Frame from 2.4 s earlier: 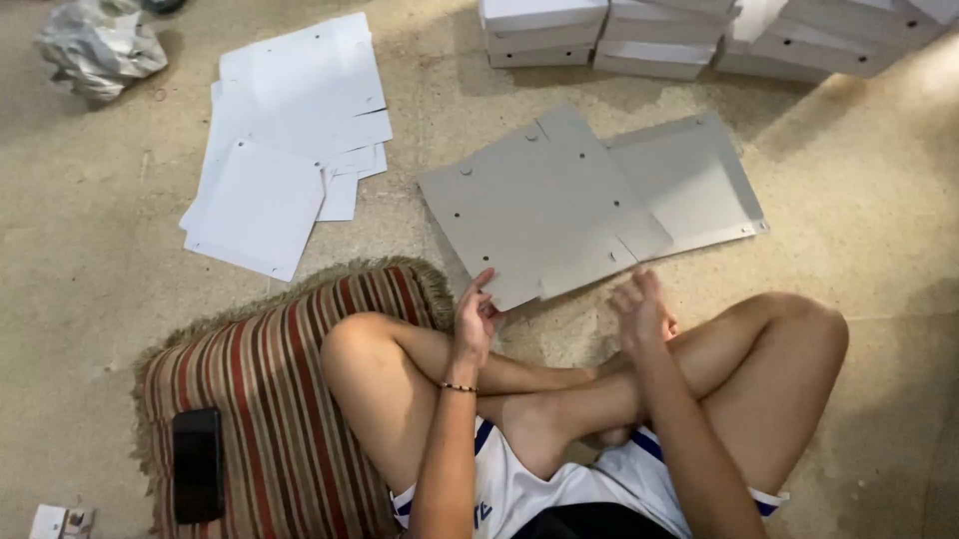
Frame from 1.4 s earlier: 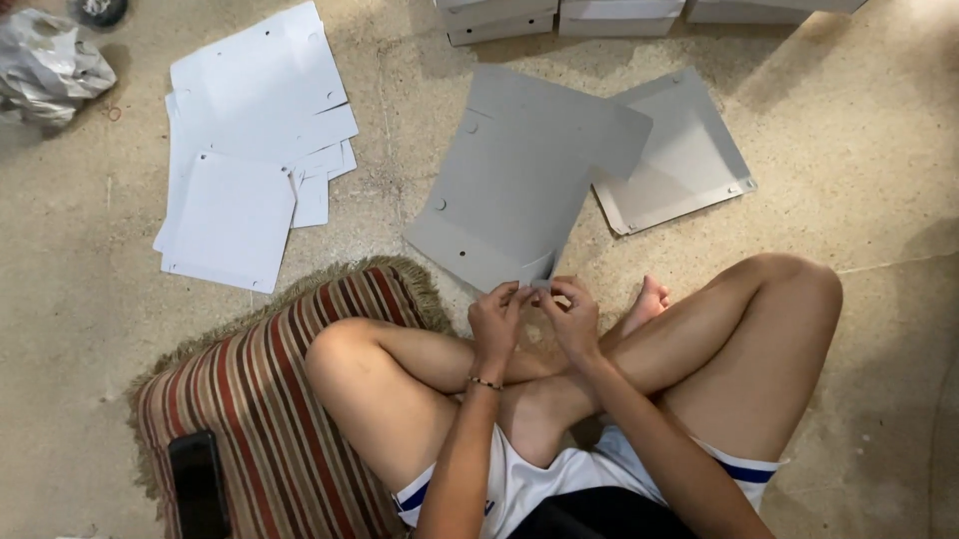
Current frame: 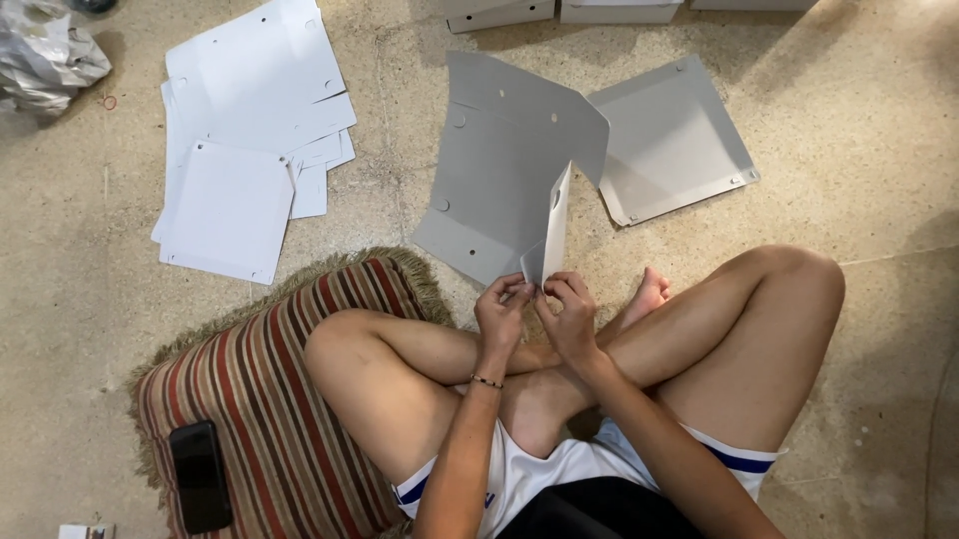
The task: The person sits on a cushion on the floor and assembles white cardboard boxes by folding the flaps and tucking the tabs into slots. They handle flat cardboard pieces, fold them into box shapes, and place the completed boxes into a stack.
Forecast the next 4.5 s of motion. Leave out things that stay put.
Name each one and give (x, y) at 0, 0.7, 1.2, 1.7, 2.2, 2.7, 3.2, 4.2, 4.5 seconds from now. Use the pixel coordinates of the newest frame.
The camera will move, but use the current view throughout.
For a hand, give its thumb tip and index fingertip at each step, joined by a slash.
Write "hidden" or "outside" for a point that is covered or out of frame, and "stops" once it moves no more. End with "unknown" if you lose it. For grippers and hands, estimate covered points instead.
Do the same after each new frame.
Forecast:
grey cardboard box base: (506, 172) (500, 182) (507, 185) (516, 239) (503, 241) (492, 257) stops
left hand: (528, 286)/(525, 276) (527, 283)/(525, 276) (529, 285)/(526, 284) (574, 284)/(566, 281) (604, 177)/(609, 168) (565, 243)/(562, 224) (572, 254)/(570, 228) (559, 255)/(560, 247) (559, 253)/(559, 246)
right hand: (539, 289)/(545, 290) (530, 295)/(537, 291) (532, 309)/(533, 301) (592, 257)/(599, 234) (586, 262)/(587, 251) (589, 245)/(587, 239) (578, 242)/(581, 237) (576, 242)/(578, 244) (575, 241)/(577, 244)

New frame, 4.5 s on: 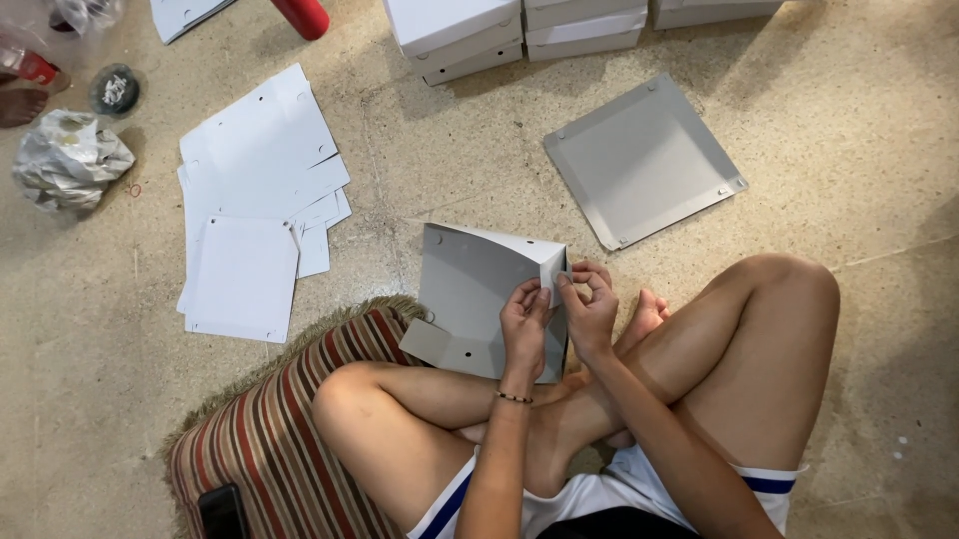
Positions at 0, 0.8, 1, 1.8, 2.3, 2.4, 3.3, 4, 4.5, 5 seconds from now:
grey cardboard box base: (479, 299) (483, 296) (482, 299) (524, 271) (476, 230) (454, 236) (506, 245) (500, 261) (484, 261) (460, 269)
left hand: (547, 288)/(547, 281) (559, 297)/(559, 271) (561, 289)/(559, 264) (664, 273)/(646, 253) (512, 304)/(503, 310) (445, 314)/(437, 313) (541, 327)/(542, 311) (560, 320)/(569, 316) (527, 303)/(526, 331) (532, 300)/(538, 309)
right hand: (559, 276)/(563, 278) (566, 279)/(567, 283) (579, 284)/(581, 272) (626, 285)/(635, 281) (612, 283)/(628, 269) (604, 277)/(619, 262) (590, 297)/(598, 261) (576, 277)/(585, 281) (558, 292)/(562, 285) (534, 307)/(541, 291)

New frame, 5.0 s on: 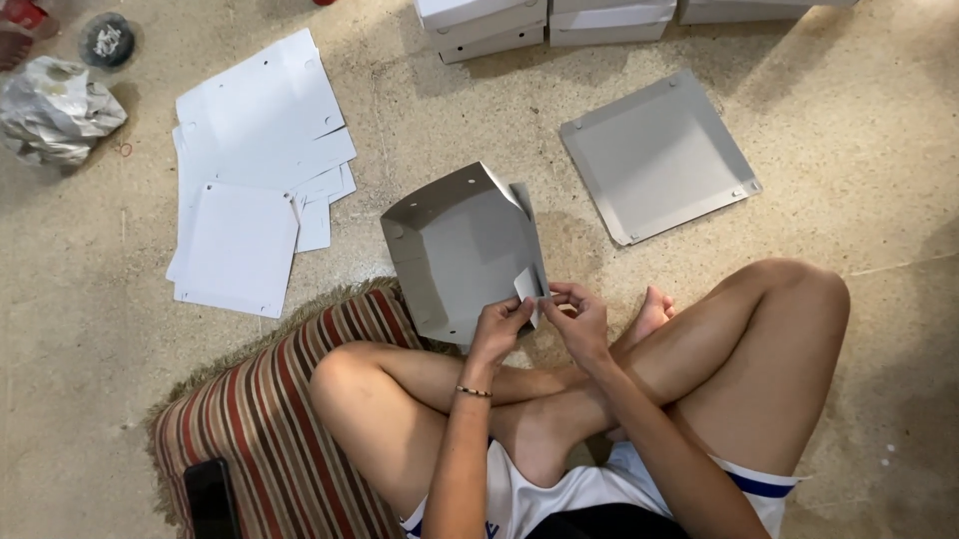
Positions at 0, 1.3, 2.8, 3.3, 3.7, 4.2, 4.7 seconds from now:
grey cardboard box base: (466, 258) (458, 263) (481, 284) (482, 290) (483, 285) (490, 286) (489, 291)
left hand: (537, 293)/(541, 303) (539, 297)/(541, 296) (551, 253)/(541, 231) (544, 279)/(544, 249) (550, 277)/(549, 248) (553, 280)/(557, 250) (555, 288)/(551, 252)
right hand: (540, 300)/(547, 285) (525, 357)/(537, 305) (554, 274)/(556, 260) (558, 277)/(551, 261) (561, 276)/(558, 262) (563, 267)/(564, 266) (565, 271)/(568, 269)

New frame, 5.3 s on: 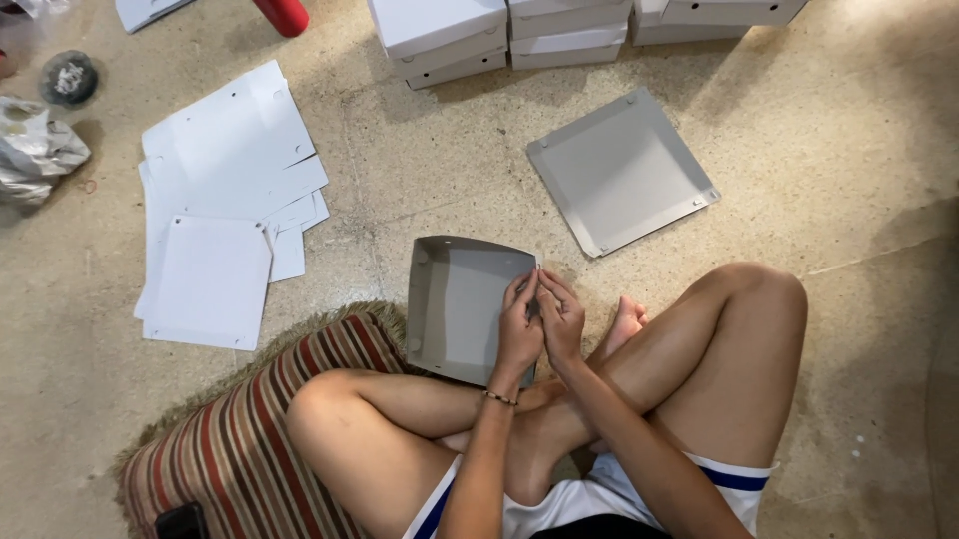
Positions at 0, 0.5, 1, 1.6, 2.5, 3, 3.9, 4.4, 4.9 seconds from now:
grey cardboard box base: (470, 308) (471, 295) (477, 298) (452, 293) (428, 263) stops
shallow cardboard box lid: (622, 172) (622, 172) (622, 172) (613, 180) (460, 300) (462, 275) (480, 313) (484, 364) (479, 352)
left hand: (534, 317)/(538, 266) (440, 287)/(423, 264) (416, 330)/(398, 287) (399, 336)/(385, 309) (430, 325)/(423, 287) (431, 319)/(388, 292) (435, 321)/(419, 302) (438, 337)/(445, 339) (500, 333)/(502, 330)
right hand: (539, 285)/(551, 271) (567, 249)/(580, 224) (536, 264)/(539, 238) (569, 258)/(577, 230) (482, 420)/(463, 406) (482, 368)/(475, 366) (447, 307)/(452, 303) (479, 352)/(470, 348) (526, 346)/(526, 330)

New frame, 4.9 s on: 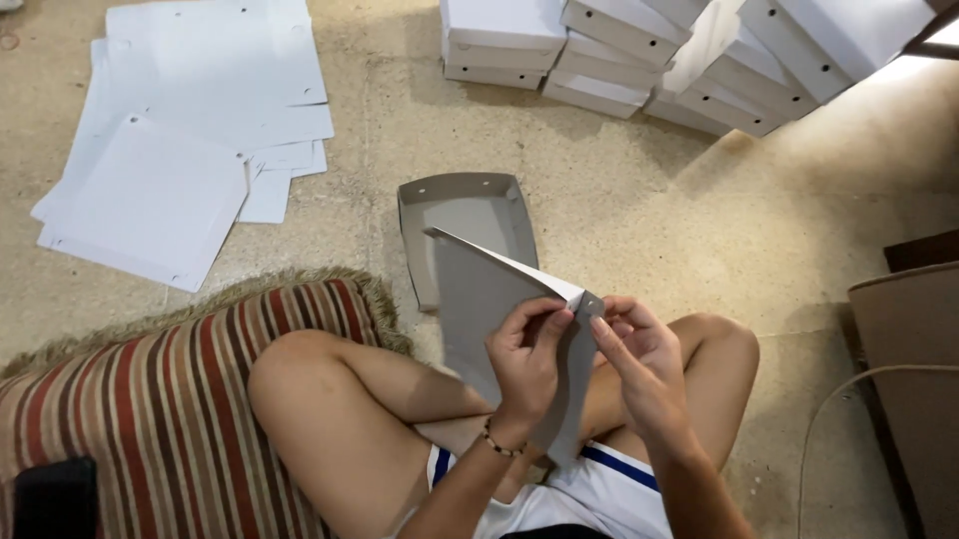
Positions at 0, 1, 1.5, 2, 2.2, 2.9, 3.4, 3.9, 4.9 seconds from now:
shallow cardboard box lid: (506, 332) (496, 325) (491, 323) (518, 314) (531, 358) (560, 290) (550, 308) (560, 317) (572, 278)
left hand: (567, 310)/(565, 308) (570, 333)/(569, 331) (572, 335)/(571, 333) (603, 357)/(587, 350) (652, 399)/(645, 365) (528, 302)/(549, 305) (572, 339)/(568, 319) (593, 374)/(577, 332) (580, 352)/(568, 321)
right hand: (597, 324)/(594, 311) (588, 335)/(586, 328) (583, 335)/(583, 333) (622, 369)/(601, 359) (679, 347)/(651, 340) (609, 321)/(601, 319) (590, 351)/(590, 329) (605, 334)/(597, 338) (592, 345)/(594, 343)

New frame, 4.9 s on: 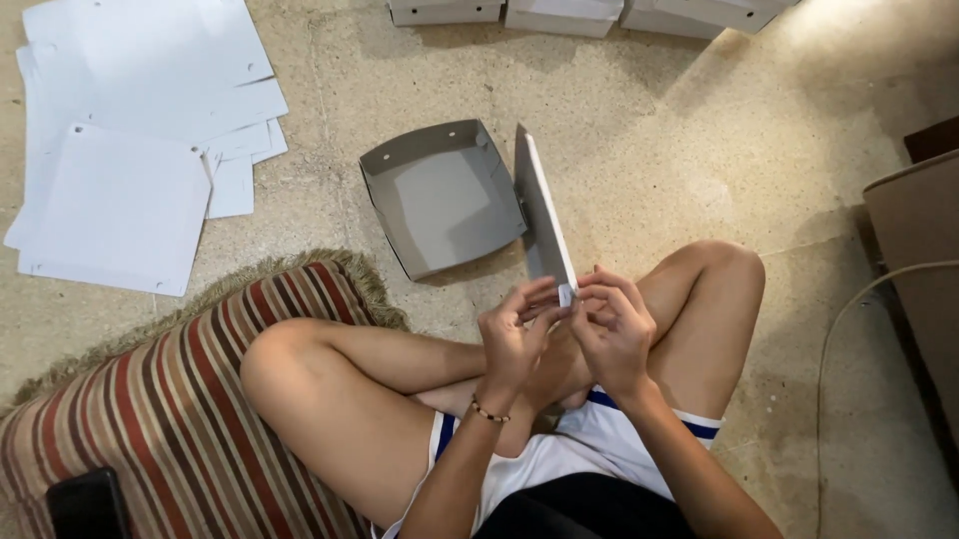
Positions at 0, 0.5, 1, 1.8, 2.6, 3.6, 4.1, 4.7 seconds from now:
shallow cardboard box lid: (542, 232) (543, 225) (541, 226) (547, 232) (558, 274) (529, 237) (523, 232) (538, 247)
left hand: (566, 307)/(550, 276) (570, 307)/(560, 284) (573, 310)/(561, 284) (565, 308)/(563, 297) (545, 201)/(537, 202) (557, 246)/(544, 235) (559, 252)/(550, 239) (601, 271)/(597, 267)
right hand: (577, 298)/(579, 296) (578, 297)/(577, 295) (577, 298)/(577, 296) (564, 308)/(572, 308) (541, 241)/(543, 232) (553, 245)/(558, 239) (556, 247)/(558, 241) (577, 347)/(622, 290)

